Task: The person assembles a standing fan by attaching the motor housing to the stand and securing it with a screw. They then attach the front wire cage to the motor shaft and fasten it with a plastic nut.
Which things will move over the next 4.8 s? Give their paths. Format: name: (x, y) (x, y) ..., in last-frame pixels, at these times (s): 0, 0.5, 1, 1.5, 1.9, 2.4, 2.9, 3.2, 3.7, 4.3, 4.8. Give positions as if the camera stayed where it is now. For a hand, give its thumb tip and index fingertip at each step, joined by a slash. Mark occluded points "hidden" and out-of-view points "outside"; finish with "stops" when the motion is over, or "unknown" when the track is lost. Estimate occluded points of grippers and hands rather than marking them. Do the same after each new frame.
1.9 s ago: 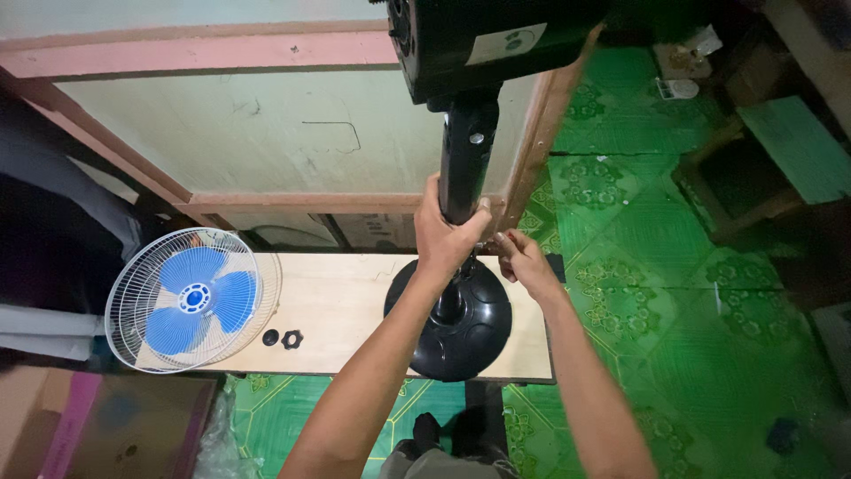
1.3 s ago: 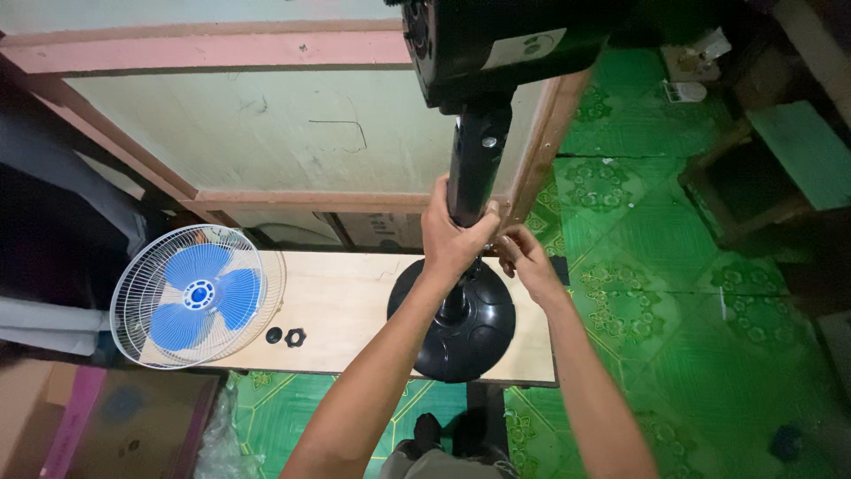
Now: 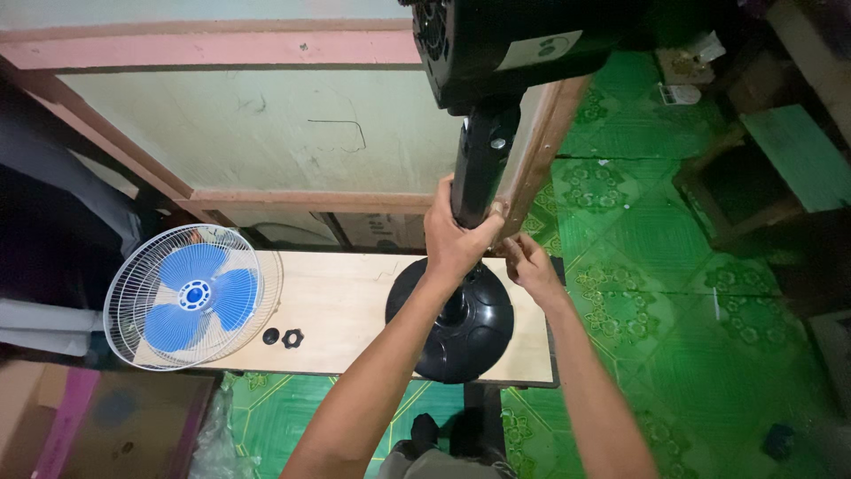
small red-handled screwdriver: (505, 247) (507, 246) (505, 247) (503, 247) (504, 249) (522, 252) (521, 268) (509, 267) (501, 257) (486, 255) (486, 254)
left hand: (495, 211)/(470, 175) (499, 210)/(471, 173) (500, 209)/(471, 174) (498, 207)/(472, 180) (499, 209)/(472, 178) (501, 211)/(472, 178) (483, 226)/(472, 184) (482, 232)/(467, 185) (481, 230)/(464, 184) (489, 232)/(468, 184) (492, 227)/(466, 187)
right hand: (507, 239)/(500, 248) (509, 238)/(501, 248) (509, 240)/(502, 247) (508, 241)/(501, 245) (508, 242)/(500, 249) (533, 247)/(525, 250) (532, 269)/(523, 245) (517, 267)/(515, 251) (484, 262)/(488, 241) (458, 250)/(483, 225) (458, 251)/(474, 233)

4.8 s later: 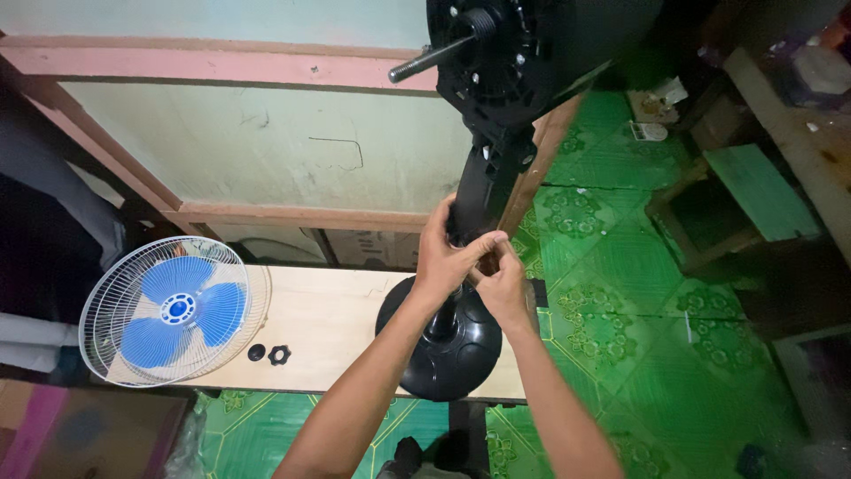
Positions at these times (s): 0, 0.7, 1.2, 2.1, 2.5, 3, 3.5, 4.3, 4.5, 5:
small red-handled screwdriver: (488, 263) (493, 261) (496, 257) hidden hidden hidden hidden (543, 211) (563, 179) (560, 157)
left hand: (500, 235)/(474, 198) (507, 233)/(463, 201) (492, 243)/(461, 202) (497, 239)/(456, 211) (500, 233)/(454, 210) (499, 234)/(453, 213) (495, 238)/(453, 214) (489, 236)/(458, 202) (500, 235)/(462, 187) (528, 154)/(502, 95)
right hand: (462, 260)/(476, 243) (470, 266)/(478, 249) (476, 265)/(477, 237) (486, 258)/(483, 243) (492, 254)/(491, 239) (491, 256)/(480, 237) (483, 259)/(475, 242) (542, 194)/(522, 185) (550, 167)/(540, 150) (540, 162)/(541, 140)

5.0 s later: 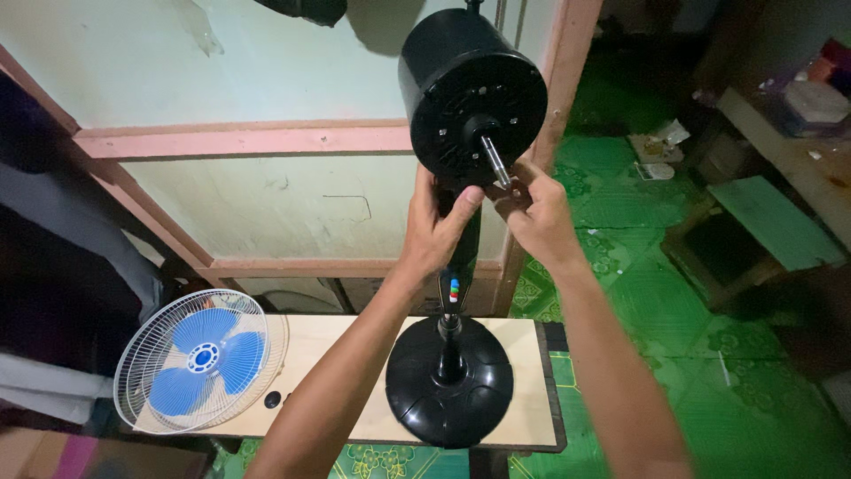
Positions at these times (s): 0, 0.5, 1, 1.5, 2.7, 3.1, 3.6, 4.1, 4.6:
left hand: (478, 191)/(457, 149) (455, 163)/(391, 92) (452, 161)/(416, 85) (448, 162)/(417, 92) (456, 157)/(413, 94) (459, 159)/(415, 91) (463, 161)/(417, 94) (453, 168)/(430, 108) (445, 202)/(439, 178)
right hand: (497, 198)/(494, 180) (491, 195)/(491, 174) (494, 197)/(486, 167) (492, 192)/(486, 167) (493, 184)/(487, 173) (490, 178)/(483, 169) (491, 168)/(488, 173) stops

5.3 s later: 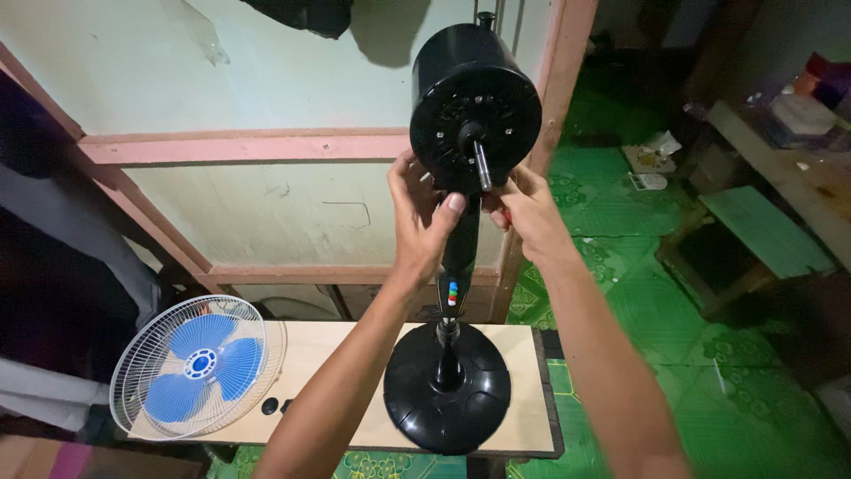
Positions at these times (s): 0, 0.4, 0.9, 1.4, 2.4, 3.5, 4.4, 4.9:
small red-handled screwdriver: (504, 209) (503, 202) (502, 201) (511, 209) (517, 305) (528, 370) (531, 397) (531, 401)
left hand: (455, 198)/(417, 148) (464, 171)/(429, 117) (466, 172)/(447, 125) (475, 192)/(439, 131) (465, 282)/(425, 235) (453, 334)/(422, 309) (470, 407)/(461, 386) (479, 402)/(473, 385)
right hand: (490, 171)/(486, 181) (492, 173)/(488, 182) (495, 172)/(491, 182) (502, 185)/(497, 195) (511, 291)/(509, 294) (519, 378)/(519, 366) (526, 403)/(531, 399) (528, 403)/(533, 401)

